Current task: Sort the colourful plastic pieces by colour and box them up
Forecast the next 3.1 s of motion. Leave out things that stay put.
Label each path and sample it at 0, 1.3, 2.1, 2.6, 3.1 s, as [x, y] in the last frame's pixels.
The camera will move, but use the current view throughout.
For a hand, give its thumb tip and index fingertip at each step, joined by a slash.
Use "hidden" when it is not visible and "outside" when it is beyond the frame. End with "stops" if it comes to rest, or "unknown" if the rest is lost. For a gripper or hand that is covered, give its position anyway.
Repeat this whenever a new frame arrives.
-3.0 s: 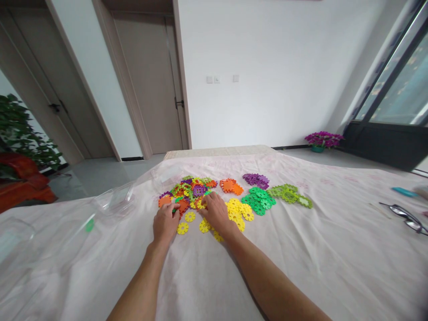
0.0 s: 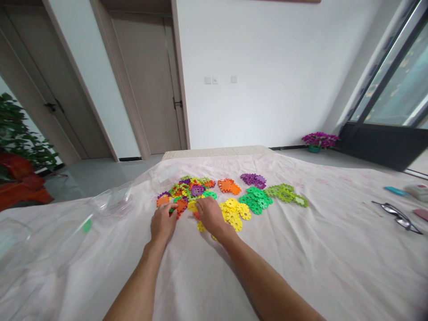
solid orange square piece: [197, 214] [199, 215] [225, 185] [223, 191] [223, 191]
left hand: [175, 210]/[177, 206] [175, 210]/[177, 206] [175, 210]/[177, 206] [174, 210]/[177, 206] [198, 217]/[199, 203]
right hand: [196, 204]/[196, 208] [204, 209]/[210, 210] [225, 190]/[223, 187] [225, 198]/[223, 201] [226, 196]/[228, 202]

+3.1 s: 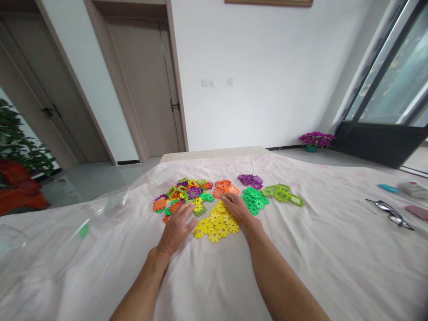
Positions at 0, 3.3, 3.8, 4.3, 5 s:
left hand: [195, 219]/[196, 205] [187, 203]/[190, 199] [164, 209]/[160, 203] [167, 209]/[164, 204] [167, 210]/[166, 205]
right hand: [222, 197]/[225, 204] [246, 181]/[245, 184] [218, 193]/[211, 190] [223, 190]/[221, 190] [207, 202]/[207, 200]

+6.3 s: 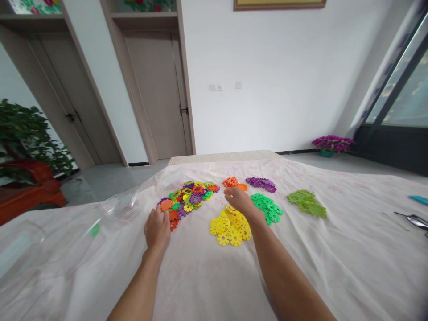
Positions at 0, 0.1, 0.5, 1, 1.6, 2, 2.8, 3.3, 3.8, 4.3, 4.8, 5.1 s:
clear plastic box with label: hidden hidden hidden hidden hidden hidden [215, 173] [196, 185] [185, 188] [171, 191] [171, 186] [172, 182]
pile of mixed colour pieces: [187, 198] [187, 198] [187, 198] [187, 198] [187, 198] [187, 198] [187, 198] [187, 198] [179, 207] [177, 208] [173, 214] [173, 214]
left hand: [165, 211]/[160, 205] [165, 211]/[161, 205] [162, 209]/[163, 204] [166, 198]/[171, 191] [158, 195]/[160, 194] [167, 198]/[168, 196] [157, 208]/[159, 205] [157, 209]/[160, 205] [155, 208]/[156, 207] [153, 207]/[155, 205] [150, 207]/[151, 202] [152, 206]/[153, 202]
right hand: [228, 196]/[225, 196] [223, 199]/[220, 196] [196, 217]/[189, 216] [185, 232]/[187, 236] [185, 232]/[187, 237] [196, 215]/[191, 206] [227, 175]/[226, 171] [215, 186]/[209, 183] [206, 185]/[202, 182] [198, 187]/[192, 185] [196, 186]/[189, 187] [202, 177]/[198, 173]

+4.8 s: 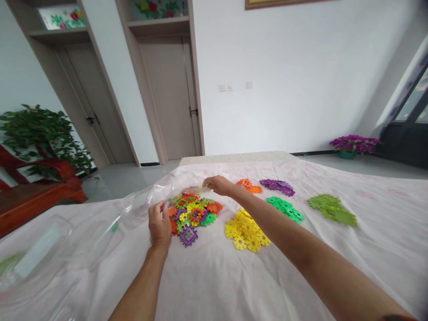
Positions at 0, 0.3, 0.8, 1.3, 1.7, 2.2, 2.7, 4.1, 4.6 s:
clear plastic box with label: [187, 187] [187, 183] [184, 186] [186, 181] [173, 194] [179, 188] [198, 180] stops
pile of mixed colour pieces: [193, 214] [193, 214] [193, 214] [193, 214] [193, 214] [193, 214] [193, 214] [188, 228] [187, 236]
left hand: [166, 207]/[167, 203] [167, 207]/[169, 202] [165, 207]/[165, 202] [172, 207]/[173, 201] [181, 210]/[184, 203] [187, 200]/[190, 196] [200, 189]/[204, 186] [177, 209]/[174, 204] [175, 208]/[178, 204]
right hand: [210, 187]/[203, 188] [216, 178]/[211, 175] [210, 190]/[203, 191] [211, 176]/[206, 170] [193, 201]/[183, 197] [233, 220]/[219, 218] [234, 237]/[223, 237] [207, 211]/[209, 202] [198, 213]/[198, 206]

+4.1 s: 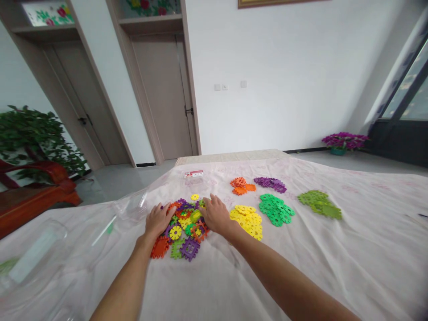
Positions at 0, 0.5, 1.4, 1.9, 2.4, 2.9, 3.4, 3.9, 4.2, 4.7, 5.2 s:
pile of mixed colour pieces: [183, 226] [182, 235] stops
orange toothed piece: hidden hidden [200, 218] [200, 218] [202, 218] [202, 218] [205, 210] [242, 191] [241, 194] stops
left hand: [173, 209]/[170, 204] [171, 207]/[174, 203] [160, 215]/[165, 209] [160, 214]/[165, 209] [161, 215]/[165, 211] [162, 214]/[166, 211] [163, 215]/[167, 211] stops
right hand: [202, 209]/[204, 201] [193, 212]/[194, 205] [207, 225]/[203, 216] [207, 225]/[202, 217] [205, 226]/[203, 225] [205, 225]/[204, 226] [213, 212]/[209, 210] [244, 194]/[244, 188] [245, 200]/[239, 192] [214, 214]/[208, 209] [205, 218]/[201, 216]

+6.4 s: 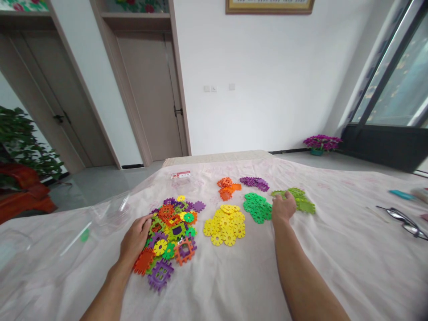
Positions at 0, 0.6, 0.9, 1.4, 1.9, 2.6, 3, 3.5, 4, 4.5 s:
green flower piece: [189, 218] [189, 218] [187, 218] [211, 201] [251, 199] hidden hidden hidden hidden hidden
orange square frame piece: [185, 251] [185, 251] [185, 251] [185, 251] [185, 251] [184, 251] [184, 248] [206, 207] [221, 189] [221, 189]
left hand: [149, 220]/[153, 216] [139, 220]/[142, 215] [142, 221]/[145, 217] stops
right hand: [279, 195]/[284, 189] [196, 219]/[190, 210] [189, 224]/[186, 222] [214, 201]/[210, 196] [262, 194]/[258, 190] [183, 253]/[183, 235] [181, 257]/[183, 239] [203, 207]/[209, 208] [220, 197]/[219, 192] [194, 223]/[190, 212]

